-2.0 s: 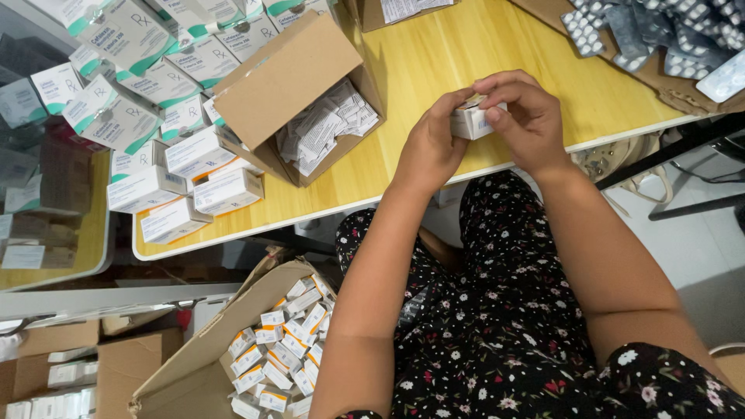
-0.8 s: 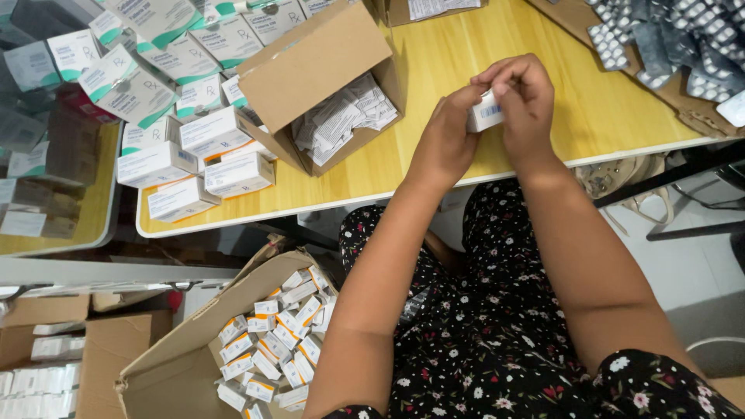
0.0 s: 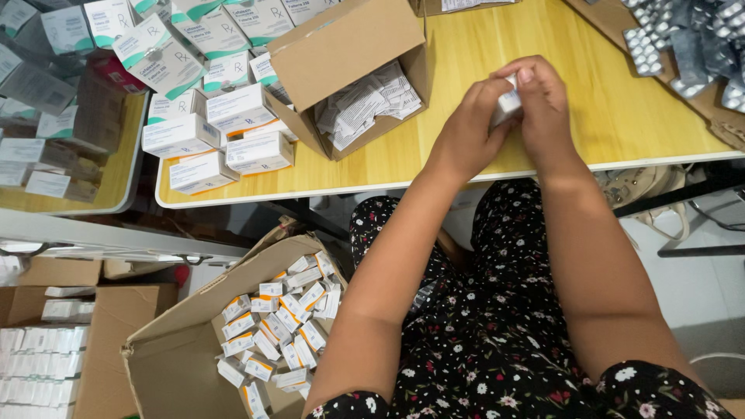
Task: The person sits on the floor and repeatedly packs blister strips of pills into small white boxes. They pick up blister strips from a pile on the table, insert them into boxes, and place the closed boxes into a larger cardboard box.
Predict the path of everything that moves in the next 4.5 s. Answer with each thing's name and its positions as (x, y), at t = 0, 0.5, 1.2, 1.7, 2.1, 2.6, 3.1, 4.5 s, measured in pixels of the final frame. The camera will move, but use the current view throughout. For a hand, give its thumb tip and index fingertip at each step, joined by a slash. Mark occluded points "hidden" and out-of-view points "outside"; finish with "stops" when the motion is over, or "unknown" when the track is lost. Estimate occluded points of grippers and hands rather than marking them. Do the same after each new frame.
white and orange medicine box: (506, 101) (289, 165) (229, 80) (200, 87) stops
left hand: (511, 121)/(508, 84) (321, 144)/(287, 136) (217, 103)/(198, 42) (403, 131)/(408, 117) (463, 145)/(468, 138) (466, 140)/(474, 136) (489, 128)/(497, 123) (472, 47)/(464, 8)
right hand: (526, 74)/(504, 78) (565, 70)/(497, 62) (543, 74)/(484, 79) (519, 81)/(479, 81) (666, 57)/outside (717, 21)/outside (731, 14)/outside (508, 35)/(513, 2)

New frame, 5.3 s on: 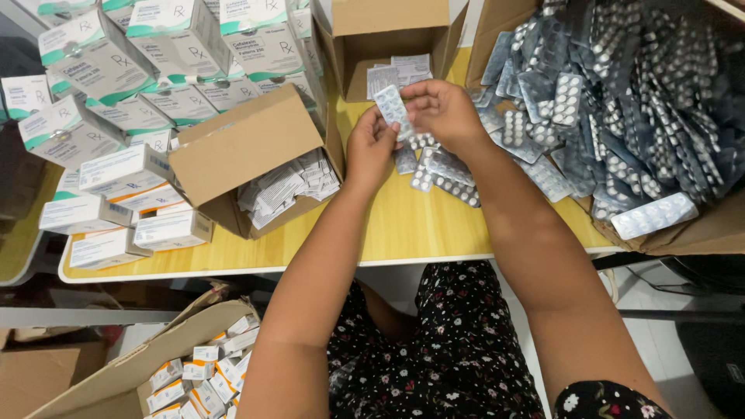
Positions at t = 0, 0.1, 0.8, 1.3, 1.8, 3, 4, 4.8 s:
stack of pill blister strips: (393, 112) (386, 112) (382, 113) (382, 118) (394, 115) (373, 109) (366, 121) (372, 119)
left hand: (396, 127)/(393, 107) (390, 122)/(390, 104) (382, 123)/(386, 104) (379, 123)/(384, 104) (390, 121)/(397, 106) (376, 117)/(367, 106) (369, 122)/(370, 109) (377, 124)/(368, 111)
right hand: (412, 120)/(403, 93) (414, 104)/(409, 90) (415, 101)/(418, 92) (418, 103)/(430, 105) (401, 121)/(411, 99) (404, 103)/(409, 88) (397, 115)/(395, 97) (414, 152)/(414, 132)

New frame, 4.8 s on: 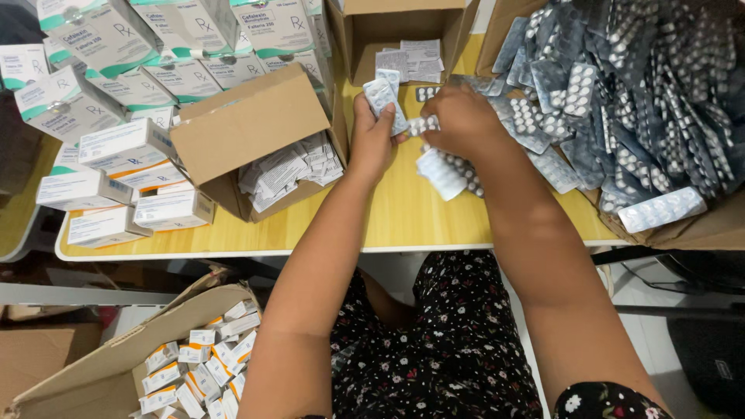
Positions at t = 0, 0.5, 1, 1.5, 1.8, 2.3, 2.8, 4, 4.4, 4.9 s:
stack of pill blister strips: (384, 104) (384, 106) (396, 109) (388, 112) (375, 107) (384, 112) (389, 113) (368, 108) (385, 106) (385, 110)
silver pill blister strip: (440, 175) (440, 175) (440, 175) (440, 175) (440, 175) (440, 175) (440, 175) (410, 192) (415, 118) hidden
left hand: (389, 108)/(381, 95) (388, 108)/(387, 96) (398, 114)/(397, 99) (386, 114)/(391, 97) (396, 104)/(388, 108) (403, 104)/(407, 109) (405, 109)/(404, 104) (385, 101)/(360, 81) (400, 104)/(389, 82) (412, 117)/(380, 80)
right hand: (427, 139)/(428, 118) (432, 81)/(429, 83) (416, 95)/(416, 80) (427, 116)/(441, 112) (423, 154)/(433, 136) (439, 91)/(419, 92) (417, 104)/(413, 91) (420, 200)/(404, 169) (422, 97)/(428, 85) (449, 132)/(442, 113)

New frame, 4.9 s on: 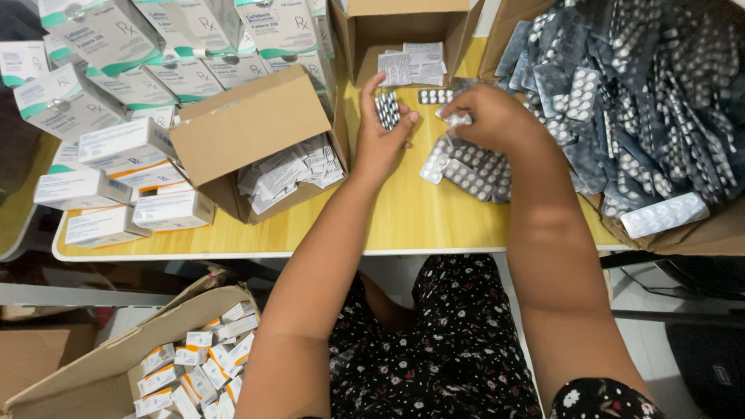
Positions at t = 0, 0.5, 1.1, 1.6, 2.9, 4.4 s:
left hand: (415, 118)/(384, 81) (417, 121)/(393, 87) (420, 122)/(402, 86) (405, 111)/(384, 85) (408, 112)/(380, 80) (378, 97)/(382, 88)
right hand: (452, 135)/(445, 116) (445, 121)/(446, 115) (417, 106)/(424, 100) (421, 135)/(432, 112) (416, 160)/(443, 129) (411, 117)/(408, 104)

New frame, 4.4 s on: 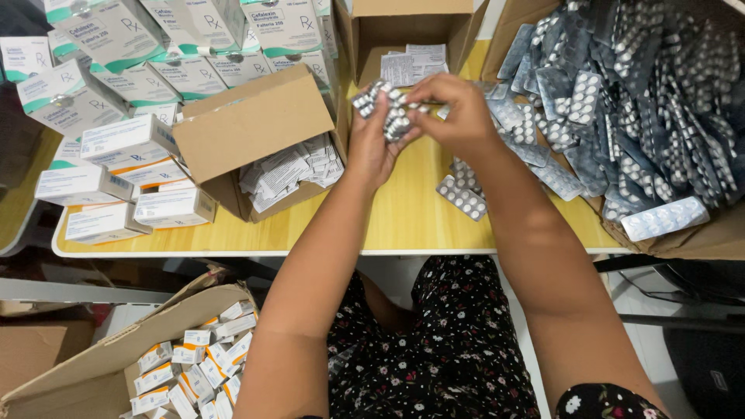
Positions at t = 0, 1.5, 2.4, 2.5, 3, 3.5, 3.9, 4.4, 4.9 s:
stack of pill blister strips: (385, 109) (391, 114) (413, 122) (413, 121) (419, 119) (418, 119) (415, 122) (423, 119) (409, 145)
left hand: (381, 95)/(385, 86) (390, 97)/(385, 88) (430, 133)/(415, 95) (433, 136)/(405, 87) (433, 140)/(385, 74) (425, 216)/(426, 207) (310, 152)/(304, 137) (307, 166)/(303, 166) (394, 165)/(384, 167)
right hand: (414, 115)/(411, 102) (419, 138)/(411, 116) (414, 167)/(401, 74) (419, 175)/(408, 68) (401, 139)/(392, 114) (401, 127)/(399, 109) (398, 133)/(393, 113) (404, 128)/(397, 96) (393, 160)/(378, 133)

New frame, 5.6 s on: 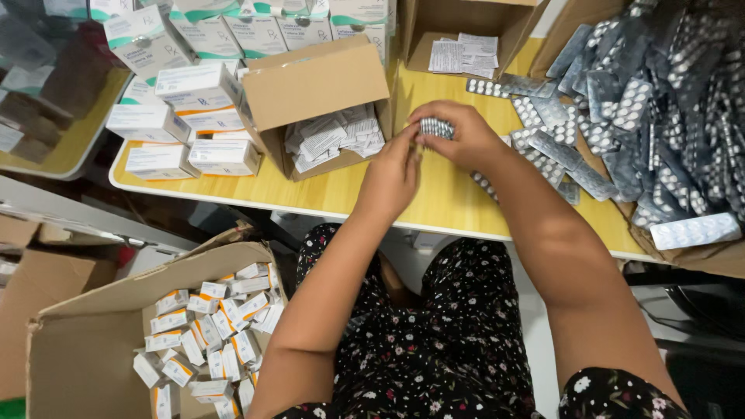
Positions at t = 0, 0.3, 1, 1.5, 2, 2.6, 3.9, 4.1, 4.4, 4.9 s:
stack of pill blister strips: (435, 129) (435, 110) (295, 255) (287, 302) (306, 294) (623, 9) (553, 47) (552, 50) (548, 52) (545, 53)
white and orange medicine box: hidden hidden hidden (246, 304) (233, 282) (517, 85) (491, 88) (488, 89) (493, 85) (496, 93)
left hand: (417, 150)/(419, 124) (320, 211)/(320, 204) (236, 268)/(220, 258) (262, 305)/(250, 290) (260, 286)/(218, 297) (482, 114)/(519, 50) (484, 108)/(476, 75) (485, 106)/(473, 76) (479, 108)/(471, 78) (480, 113)/(486, 68)
right hand: (422, 142)/(415, 121) (422, 121)/(420, 100) (285, 261)/(287, 241) (278, 310)/(273, 289) (293, 305)/(287, 283) outside (544, 32)/(568, 6) (543, 35)/(568, 9) (524, 49)/(543, 20) (525, 47)/(547, 15)

